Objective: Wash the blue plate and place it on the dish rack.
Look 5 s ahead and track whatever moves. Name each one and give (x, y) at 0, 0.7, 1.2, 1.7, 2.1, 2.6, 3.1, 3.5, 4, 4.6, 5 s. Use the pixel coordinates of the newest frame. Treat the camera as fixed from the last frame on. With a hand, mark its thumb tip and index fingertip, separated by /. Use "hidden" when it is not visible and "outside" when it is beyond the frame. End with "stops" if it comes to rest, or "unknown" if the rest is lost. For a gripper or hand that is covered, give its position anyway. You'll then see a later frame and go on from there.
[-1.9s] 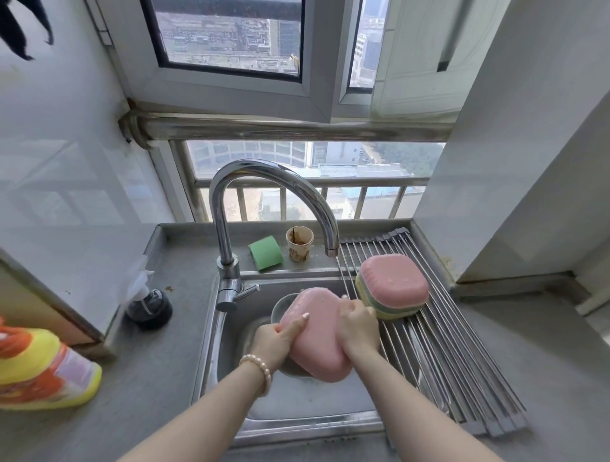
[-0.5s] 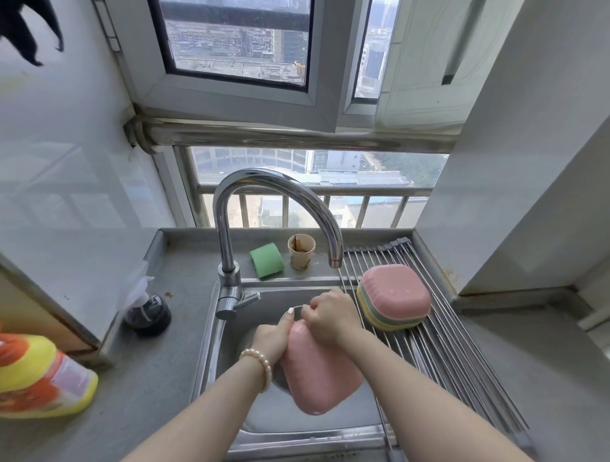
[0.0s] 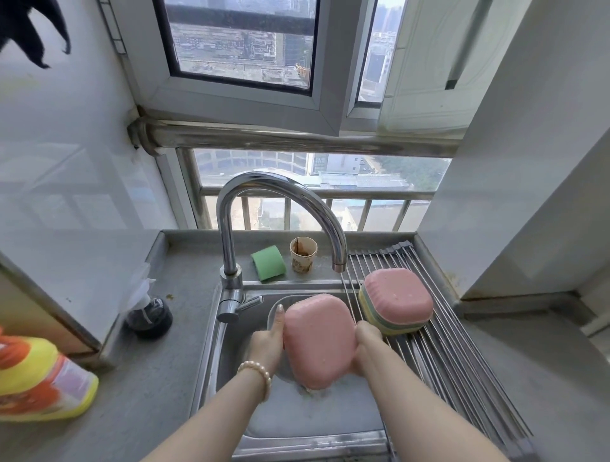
pink square plate: (319, 340) (315, 369) (316, 361) (322, 338) (313, 344) (295, 367) (297, 357) (316, 334) (311, 336) (324, 351) (323, 332)
light blue square plate: (284, 319) (306, 321) (295, 314) (313, 358) (290, 393) (293, 407) (292, 392) (310, 377) (303, 371) (296, 365) (281, 395)
chrome faucet lever: (251, 303) (251, 303) (251, 303) (251, 303) (251, 303) (251, 302) (245, 316) stops
left hand: (281, 303)/(287, 344) (274, 333)/(282, 346) (274, 317)/(282, 346) (297, 363)/(305, 362) (298, 357)/(299, 366) (271, 367)/(275, 373) (272, 357)/(279, 367) (299, 342)/(297, 348) (286, 333)/(298, 350) (298, 354)/(298, 368) (305, 318)/(312, 341)
right hand: (352, 333)/(350, 331) (275, 361)/(273, 343) (344, 319)/(341, 349) (330, 319)/(350, 345) (295, 382)/(323, 385) (273, 303)/(267, 299) (267, 315)/(266, 320) (333, 346)/(331, 342) (291, 372)/(288, 344) (345, 332)/(345, 346) (339, 315)/(338, 333)

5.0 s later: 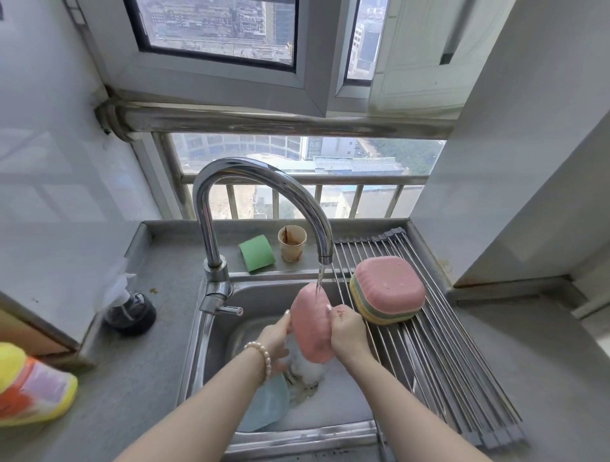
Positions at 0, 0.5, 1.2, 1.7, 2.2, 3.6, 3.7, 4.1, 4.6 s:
pink square plate: (312, 324) (317, 317) (305, 315) (304, 308) (292, 318) (292, 320) (293, 320) (306, 340) (305, 332)
left hand: (293, 311)/(302, 333) (294, 324)/(300, 319) (275, 330)/(283, 325) (264, 326)/(274, 317) (263, 305)/(268, 302) (258, 280)/(265, 292) (261, 274)/(263, 294) (324, 287)/(319, 292) (323, 287)/(313, 297)
right hand: (329, 306)/(327, 325) (304, 321)/(320, 295) (275, 338)/(274, 314) (253, 326)/(263, 294) (299, 355)/(310, 351) (293, 275)/(314, 282) (312, 270)/(313, 297) (331, 289)/(324, 297) (328, 282)/(315, 295)

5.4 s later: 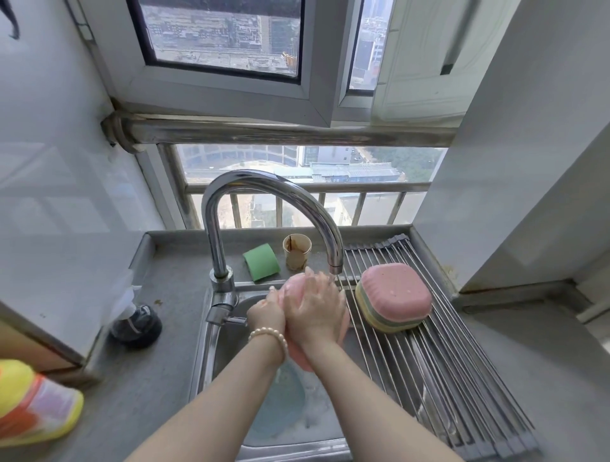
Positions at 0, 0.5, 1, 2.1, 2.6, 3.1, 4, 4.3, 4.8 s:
pink square plate: (310, 321) (295, 326) (309, 333) (318, 338) (313, 328) (313, 332) (315, 342) (312, 333) (319, 342)
left hand: (272, 290)/(285, 306) (253, 302)/(261, 314) (298, 295)/(277, 302) (297, 293)/(294, 318) (288, 289)/(288, 312) (302, 276)/(298, 302) (305, 276)/(306, 310) (276, 304)/(277, 319) (315, 290)/(295, 305)
right hand: (291, 286)/(308, 273) (286, 291)/(312, 290) (335, 298)/(328, 309) (329, 279)/(330, 289) (305, 277)/(329, 291) (327, 276)/(325, 289) (317, 281)/(315, 299) (295, 297)/(319, 292) (324, 277)/(327, 291)

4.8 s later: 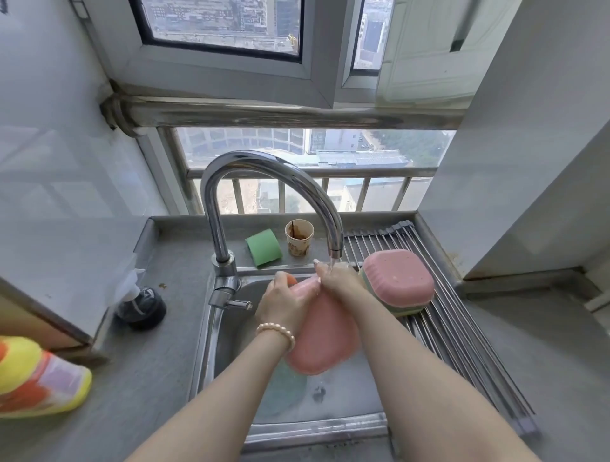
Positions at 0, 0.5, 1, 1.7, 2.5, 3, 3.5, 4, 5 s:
pink square plate: (319, 326) (307, 309) (321, 327) (319, 321) (328, 326) (334, 315) (328, 325) (320, 327) (306, 295)
left hand: (315, 275)/(295, 289) (282, 273)/(279, 302) (322, 277)/(299, 289) (286, 276)/(277, 292) (320, 264)/(311, 273) (339, 256)/(327, 265) (329, 271)/(320, 280) (343, 283)/(340, 274) (276, 271)/(281, 285)
right hand: (325, 262)/(328, 277) (311, 274)/(337, 280) (334, 272)/(325, 284) (336, 280)/(334, 296) (355, 274)/(347, 298) (360, 270)/(347, 284) (349, 290)/(346, 295) (356, 287)/(344, 291) (285, 298)/(304, 282)

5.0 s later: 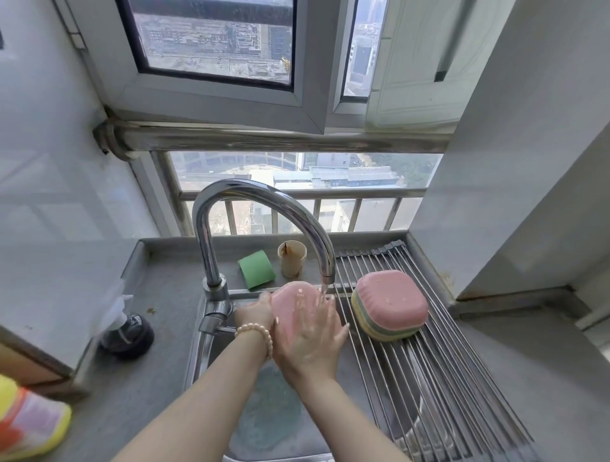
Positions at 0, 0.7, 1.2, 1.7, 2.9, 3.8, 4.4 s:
pink square plate: (299, 319) (317, 337) (321, 322) (322, 317) (289, 309) (293, 313) (293, 323)
left hand: (269, 295)/(273, 309) (308, 307)/(320, 342) (284, 298)/(306, 317) (280, 294)/(309, 297) (243, 292)/(265, 314) (275, 330)/(281, 321) (282, 333)/(289, 331)
right hand: (278, 324)/(297, 306) (318, 300)/(340, 332) (305, 342)/(330, 297) (274, 323)/(284, 296) (309, 345)/(312, 300) (312, 373)/(316, 335) (331, 356)/(317, 318)

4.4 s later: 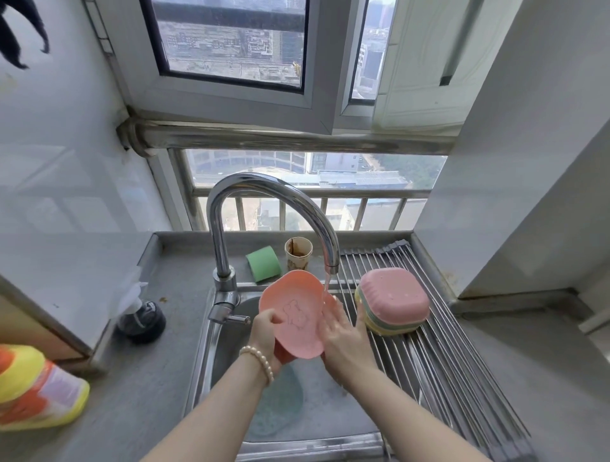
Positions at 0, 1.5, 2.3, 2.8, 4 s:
pink square plate: (297, 313) (302, 307) (308, 314) (321, 317) (319, 316)
left hand: (287, 322)/(294, 321) (295, 317)/(305, 313) (291, 313)/(285, 301) (288, 308)/(317, 306) (277, 296)/(300, 304)
right hand: (334, 347)/(321, 310) (331, 350)/(319, 345) (317, 363)/(301, 358) (288, 322)/(303, 292) (284, 332)/(278, 307)

